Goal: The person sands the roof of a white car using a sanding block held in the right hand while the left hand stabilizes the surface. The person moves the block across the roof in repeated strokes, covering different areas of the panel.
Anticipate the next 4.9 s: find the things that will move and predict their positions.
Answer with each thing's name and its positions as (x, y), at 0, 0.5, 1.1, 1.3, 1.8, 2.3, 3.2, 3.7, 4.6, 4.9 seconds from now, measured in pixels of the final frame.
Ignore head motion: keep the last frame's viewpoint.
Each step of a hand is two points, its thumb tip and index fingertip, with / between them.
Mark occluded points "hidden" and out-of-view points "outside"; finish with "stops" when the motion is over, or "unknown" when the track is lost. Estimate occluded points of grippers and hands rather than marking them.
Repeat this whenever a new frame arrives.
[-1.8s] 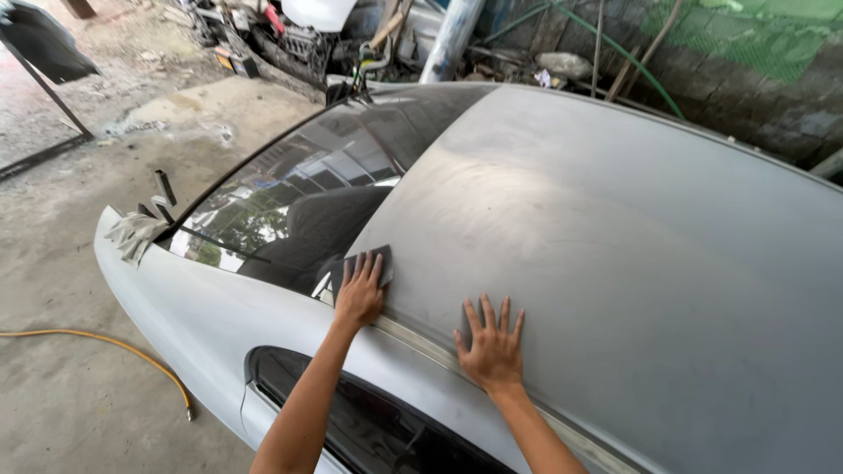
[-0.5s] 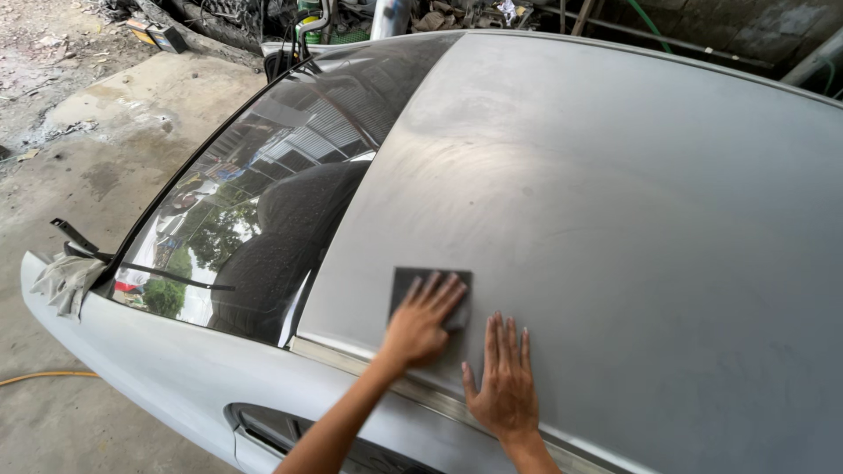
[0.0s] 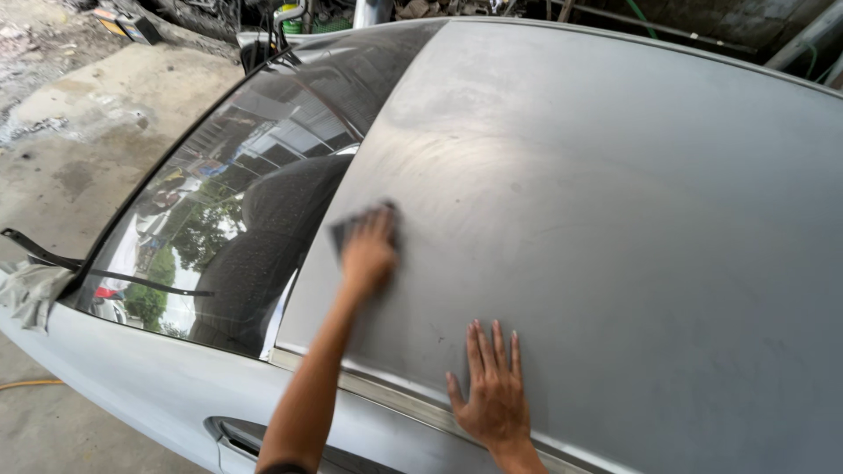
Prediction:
dark gray square sanding pad: (365, 233) (334, 208) (415, 240) (405, 237) (389, 174) (377, 152) (344, 249) (344, 307) (344, 308) (312, 315)
left hand: (396, 244)/(392, 213) (373, 215)/(365, 182) (435, 246)/(428, 209) (424, 254)/(426, 217) (412, 192)/(415, 160) (412, 148)/(401, 120) (377, 270)/(376, 227) (383, 311)/(373, 273) (359, 309)/(353, 271) (364, 328)/(353, 287)
right hand: (452, 375)/(475, 326) (453, 375)/(475, 326) (471, 344)/(483, 298) (485, 329)/(510, 284) (486, 334)/(510, 287) (485, 335)/(512, 287) (484, 309)/(508, 272) (470, 381)/(464, 344) (471, 370)/(484, 327) (473, 367)/(484, 326)

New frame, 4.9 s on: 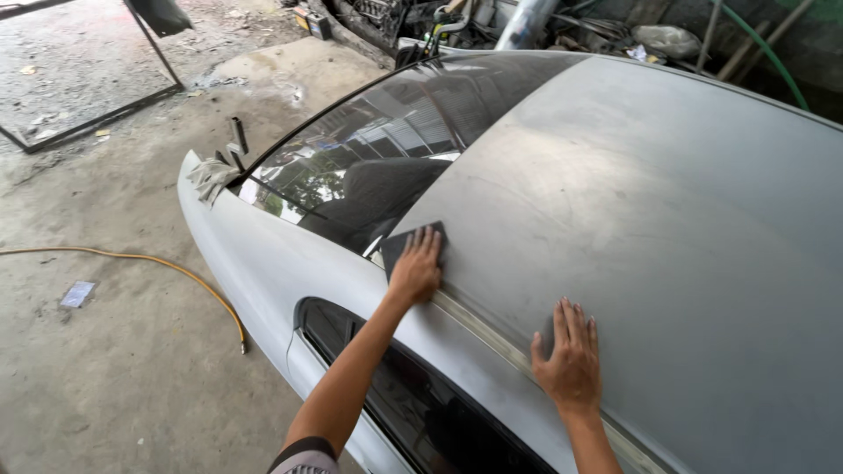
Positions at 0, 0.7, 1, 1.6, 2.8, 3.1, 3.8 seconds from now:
dark gray square sanding pad: (415, 250) (480, 283) (524, 315) (473, 287) (446, 265) (552, 325) (481, 276)
left hand: (451, 277)/(455, 239) (469, 307)/(495, 276) (511, 344)/(547, 318) (472, 320)/(508, 303) (462, 287)/(472, 261) (532, 353)/(566, 335) (474, 314)/(495, 287)
right hand: (539, 333)/(560, 302) (603, 360)/(623, 333) (673, 415)/(697, 391) (674, 416)/(689, 393) (672, 416)/(684, 398) (672, 419)/(684, 401) (671, 426)/(681, 408)

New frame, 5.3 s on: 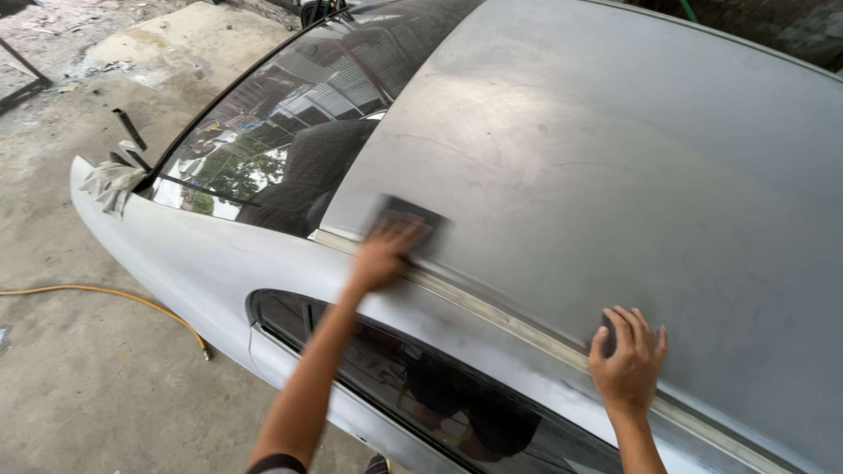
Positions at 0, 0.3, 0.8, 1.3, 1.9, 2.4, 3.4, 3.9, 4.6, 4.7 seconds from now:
dark gray square sanding pad: (407, 229) (462, 243) (445, 228) (456, 199) (537, 230) (530, 200) (497, 150) (449, 200) (426, 220) (371, 209)
left hand: (415, 263)/(432, 232) (452, 272)/(480, 244) (442, 256)/(466, 224) (471, 227)/(485, 198) (529, 262)/(550, 234) (525, 227)/(549, 201) (512, 173)/(529, 143) (451, 234)/(469, 199) (427, 252)/(448, 216) (397, 228)/(406, 190)
right hand: (602, 329)/(606, 312) (588, 321)/(596, 299) (520, 302)/(534, 274) (526, 301)/(541, 274) (527, 307)/(546, 284) (530, 310)/(556, 278) (528, 314)/(555, 283) (528, 307)/(552, 277) (531, 296)/(548, 271) (530, 294)/(548, 269)

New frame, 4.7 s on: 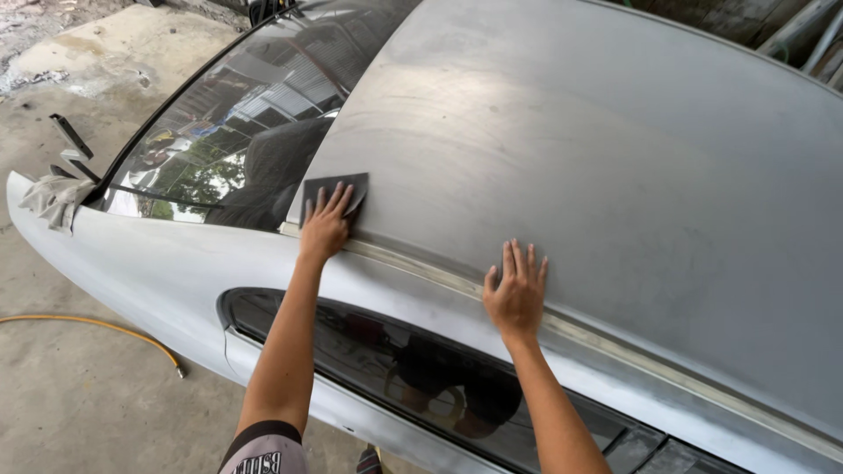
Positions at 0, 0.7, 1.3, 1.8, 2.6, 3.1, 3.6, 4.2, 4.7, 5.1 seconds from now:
dark gray square sanding pad: (335, 200) (409, 228) (450, 261) (636, 304) (522, 269) (518, 265) (513, 259) (548, 263) (531, 266) (541, 257)
left hand: (363, 217)/(369, 179) (392, 239)/(403, 229) (432, 271)/(429, 259) (419, 275)/(420, 262) (479, 295)/(481, 289) (485, 300)/(488, 296) (495, 304)/(505, 292) (490, 305)/(499, 292) (492, 302)/(496, 296) (491, 301)/(500, 289)
right hand: (495, 268)/(509, 242) (471, 275)/(491, 238) (437, 272)/(438, 244) (588, 299)/(608, 273) (513, 294)/(505, 269) (519, 290)/(504, 259) (517, 282)/(502, 252) (539, 281)/(534, 256) (529, 291)/(518, 266) (532, 282)/(523, 254)

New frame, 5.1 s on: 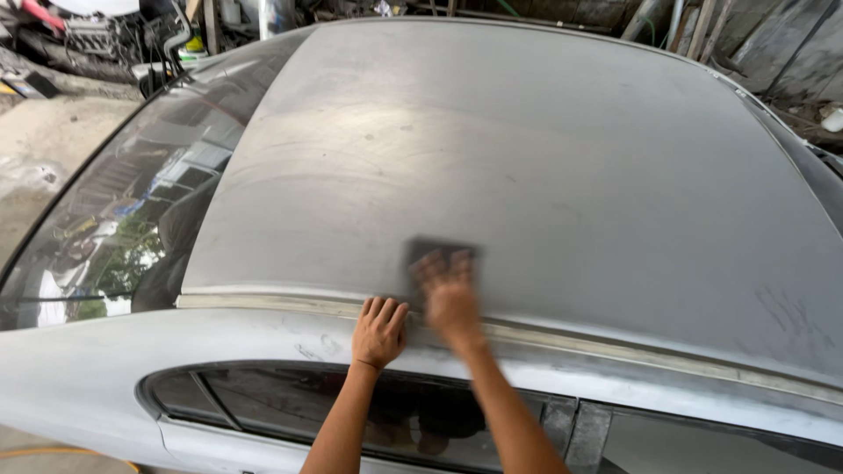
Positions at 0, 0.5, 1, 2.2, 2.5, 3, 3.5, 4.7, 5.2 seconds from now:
dark gray square sanding pad: (443, 267) (482, 236) (461, 234) (473, 278) (510, 270) (512, 261) (517, 239) (454, 253) (444, 258)
left hand: (400, 322)/(403, 309) (410, 323)/(426, 304) (404, 321)/(419, 302) (390, 303)/(409, 273) (394, 300)/(433, 281) (395, 305)/(403, 289) (398, 304)/(403, 281) (384, 311)/(402, 274) (386, 316)/(412, 279)
right hand: (440, 293)/(426, 268) (464, 259)/(471, 235) (450, 256)/(453, 229) (477, 303)/(456, 276) (494, 286)/(492, 261) (488, 279)/(488, 259) (499, 257)/(501, 232) (464, 272)/(448, 254) (461, 278)/(440, 262)

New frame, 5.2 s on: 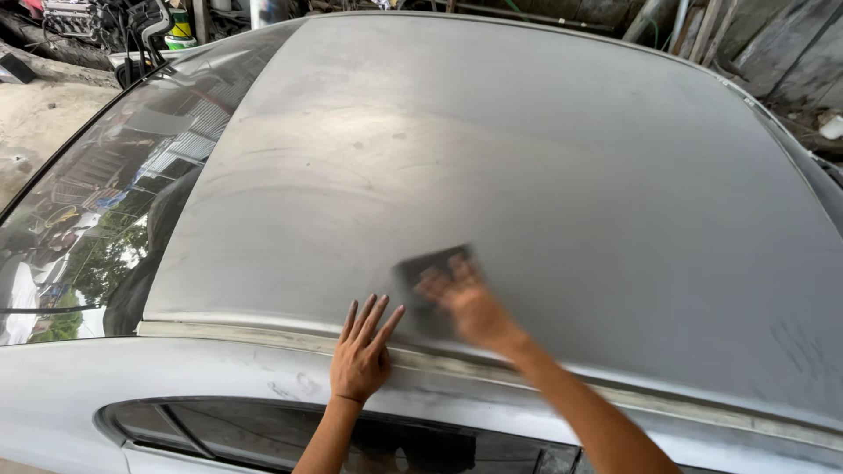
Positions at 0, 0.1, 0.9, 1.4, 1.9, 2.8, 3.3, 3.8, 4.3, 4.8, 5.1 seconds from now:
dark gray square sanding pad: (437, 275) (546, 216) (425, 251) (430, 237) (458, 206) (615, 191) (434, 262) (566, 182) (552, 178) (584, 191) (442, 239)
right hand: (454, 297)/(433, 279) (533, 233)/(526, 224) (444, 266)/(431, 244) (428, 260)/(418, 237) (450, 227)/(444, 208) (587, 171)/(592, 166) (414, 292)/(406, 263) (527, 175)/(529, 164) (521, 173)/(523, 162) (553, 176)/(556, 170) (436, 258)/(427, 233)

